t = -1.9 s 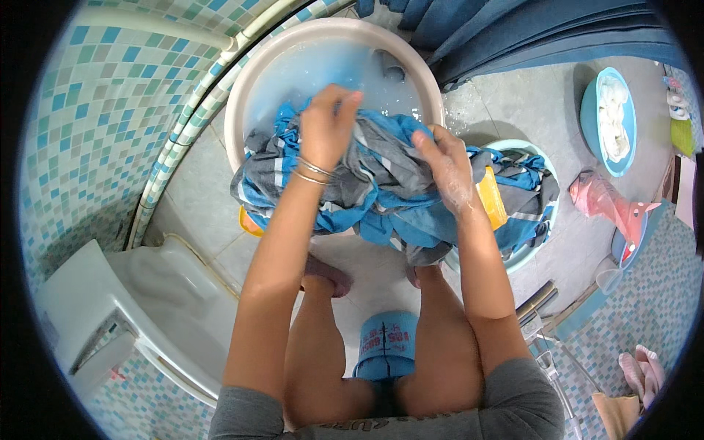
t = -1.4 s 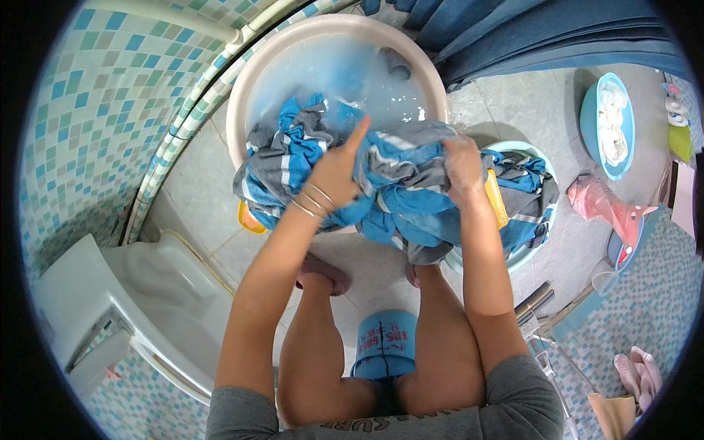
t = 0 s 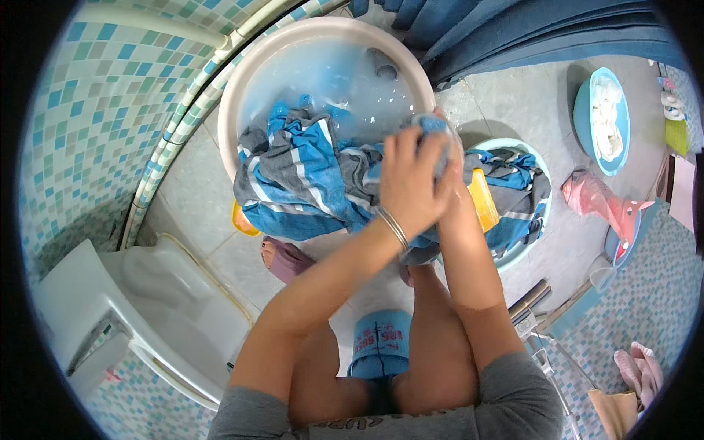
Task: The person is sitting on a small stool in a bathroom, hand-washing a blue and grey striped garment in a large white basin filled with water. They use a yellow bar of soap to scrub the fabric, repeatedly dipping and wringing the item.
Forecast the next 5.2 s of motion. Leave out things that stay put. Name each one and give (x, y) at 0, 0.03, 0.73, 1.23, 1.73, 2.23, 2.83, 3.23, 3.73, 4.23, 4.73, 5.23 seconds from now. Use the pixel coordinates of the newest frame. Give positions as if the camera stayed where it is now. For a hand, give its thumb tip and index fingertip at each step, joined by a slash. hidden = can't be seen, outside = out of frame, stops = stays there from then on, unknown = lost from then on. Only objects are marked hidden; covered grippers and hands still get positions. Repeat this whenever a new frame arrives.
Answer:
blue and grey striped cloth: (352, 185) (351, 185) (371, 171) (357, 169) (361, 180) (320, 184) (336, 183) (363, 182) (350, 178) (357, 193) (337, 176) (354, 183)
left hand: (453, 159)/(446, 136) (449, 154)/(440, 136) (346, 127)/(306, 102) (287, 181)/(295, 141) (323, 175)/(324, 107) (388, 139)/(354, 113) (424, 153)/(408, 138) (349, 177)/(325, 137) (288, 173)/(287, 141) (385, 120)/(358, 86) (415, 166)/(398, 128) (368, 145)/(368, 120)
right hand: (438, 129)/(421, 118) (435, 131)/(419, 119) (429, 129)/(427, 121) (426, 154)/(433, 135) (441, 174)/(428, 139) (390, 113)/(371, 125) (400, 135)/(394, 129) (402, 140)/(397, 129) (403, 149)/(388, 128) (393, 134)/(381, 123) (410, 131)/(393, 127) (403, 129)/(375, 123)

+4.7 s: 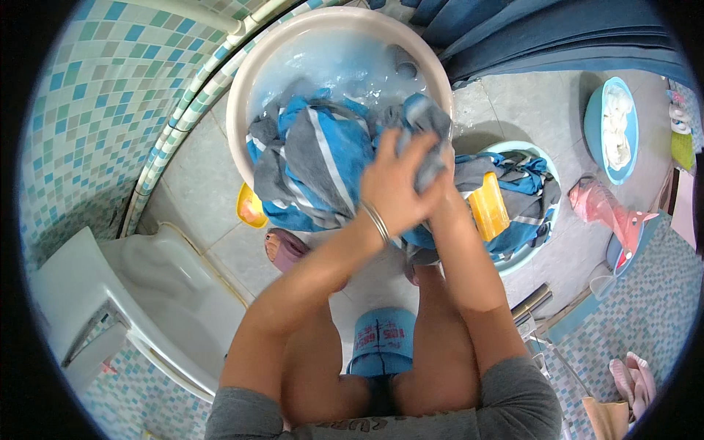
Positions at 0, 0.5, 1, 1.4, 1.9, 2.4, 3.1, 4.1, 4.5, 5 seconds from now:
blue and grey striped cloth: (350, 170) (367, 178) (372, 193) (370, 178) (364, 166) (374, 158) (332, 165) (343, 162) (362, 163) (379, 165)
left hand: (432, 164)/(415, 125) (385, 140)/(384, 115) (402, 142)/(396, 102) (380, 114)/(374, 106) (339, 191)/(349, 131) (343, 168)/(353, 98) (390, 126)/(382, 106) (419, 156)/(410, 159) (329, 174)/(325, 105) (385, 176)/(381, 152)
right hand: (425, 129)/(408, 124) (420, 126)/(391, 119) (421, 125)/(400, 124) (423, 119)/(406, 121) (388, 178)/(390, 130) (480, 150)/(448, 119) (405, 116)/(390, 121) (409, 133)/(401, 128) (393, 179)/(409, 144) (451, 109)/(413, 109)

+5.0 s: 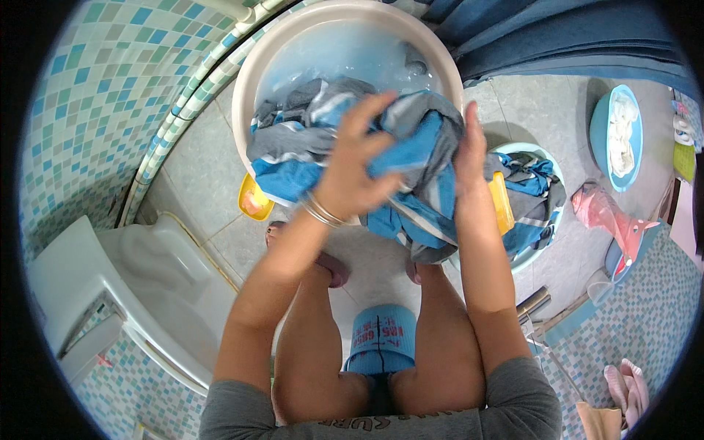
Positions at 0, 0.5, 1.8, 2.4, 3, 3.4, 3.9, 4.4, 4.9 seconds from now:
blue and grey striped cloth: (391, 159) (354, 155) (365, 145) (374, 145) (383, 145) (383, 145) (358, 141) (359, 141) (383, 148)
left hand: (398, 171)/(394, 147) (434, 145)/(426, 117) (326, 135)/(336, 101) (205, 151)/(214, 138) (357, 131)/(346, 128) (362, 134)/(350, 111) (450, 168)/(432, 161) (445, 149)/(433, 143) (361, 108)/(368, 90)
right hand: (466, 107)/(426, 105) (431, 116)/(407, 118) (391, 169)/(394, 135) (460, 154)/(456, 128) (465, 144)/(454, 110) (480, 180)/(473, 140) (453, 124)/(431, 102) (450, 114)/(427, 107) (456, 128)/(436, 115)

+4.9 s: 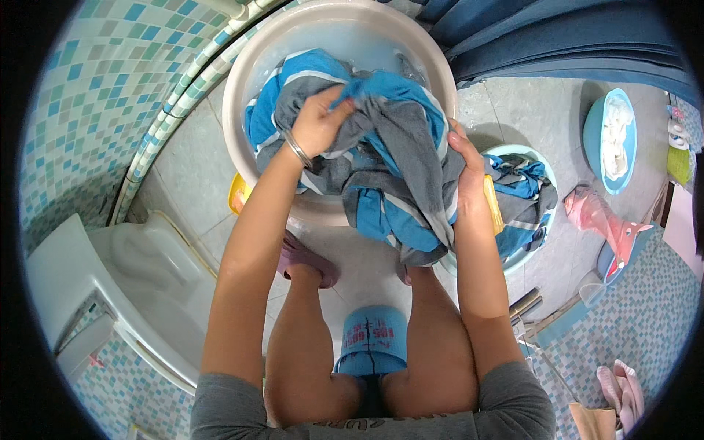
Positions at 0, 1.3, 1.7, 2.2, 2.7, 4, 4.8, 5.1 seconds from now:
blue and grey striped cloth: (380, 148) (384, 155) (370, 152) (349, 142) (350, 141) (352, 139) (372, 142) (371, 143)
left hand: (358, 108)/(366, 91) (382, 140)/(394, 94) (360, 132)/(344, 103) (412, 117)/(399, 91) (437, 152)/(425, 134) (436, 147)/(430, 112) (361, 148)/(346, 87) (334, 131)/(326, 66)
right hand: (452, 131)/(433, 118) (455, 134)/(450, 143) (452, 124)/(434, 119) (429, 120)/(407, 113) (431, 123)/(414, 119) (442, 125)/(416, 116) (394, 155)/(405, 118) (430, 162)/(431, 144)

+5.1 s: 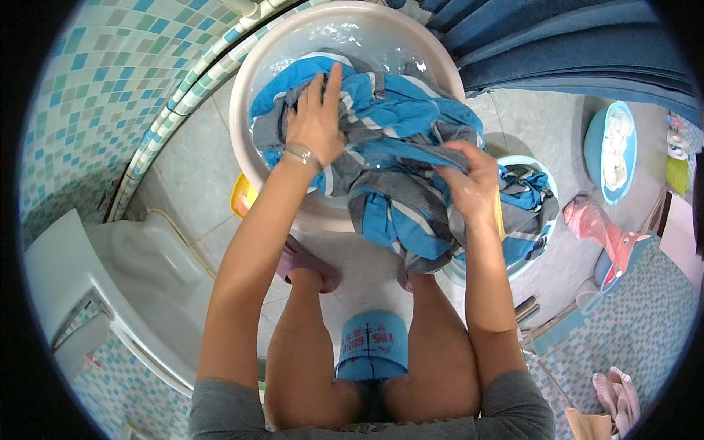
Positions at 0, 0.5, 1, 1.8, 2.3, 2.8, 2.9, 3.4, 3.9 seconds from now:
blue and grey striped cloth: (380, 148) (395, 150) (369, 144) (392, 180) (378, 155) (365, 140) (351, 146) (352, 143) (392, 151)
left hand: (341, 135)/(336, 68) (368, 138)/(386, 100) (443, 162)/(445, 144) (415, 123)/(403, 133) (356, 179)/(361, 107) (425, 165)/(443, 130) (419, 127)/(425, 98) (431, 114)/(416, 106) (370, 113)/(352, 86)
right hand: (439, 170)/(441, 152) (490, 136)/(484, 128) (454, 124)/(436, 125) (421, 132)/(416, 153) (390, 166)/(402, 132) (438, 132)/(430, 114) (438, 133)/(421, 116) (430, 126)/(414, 122) (467, 118)/(474, 125)

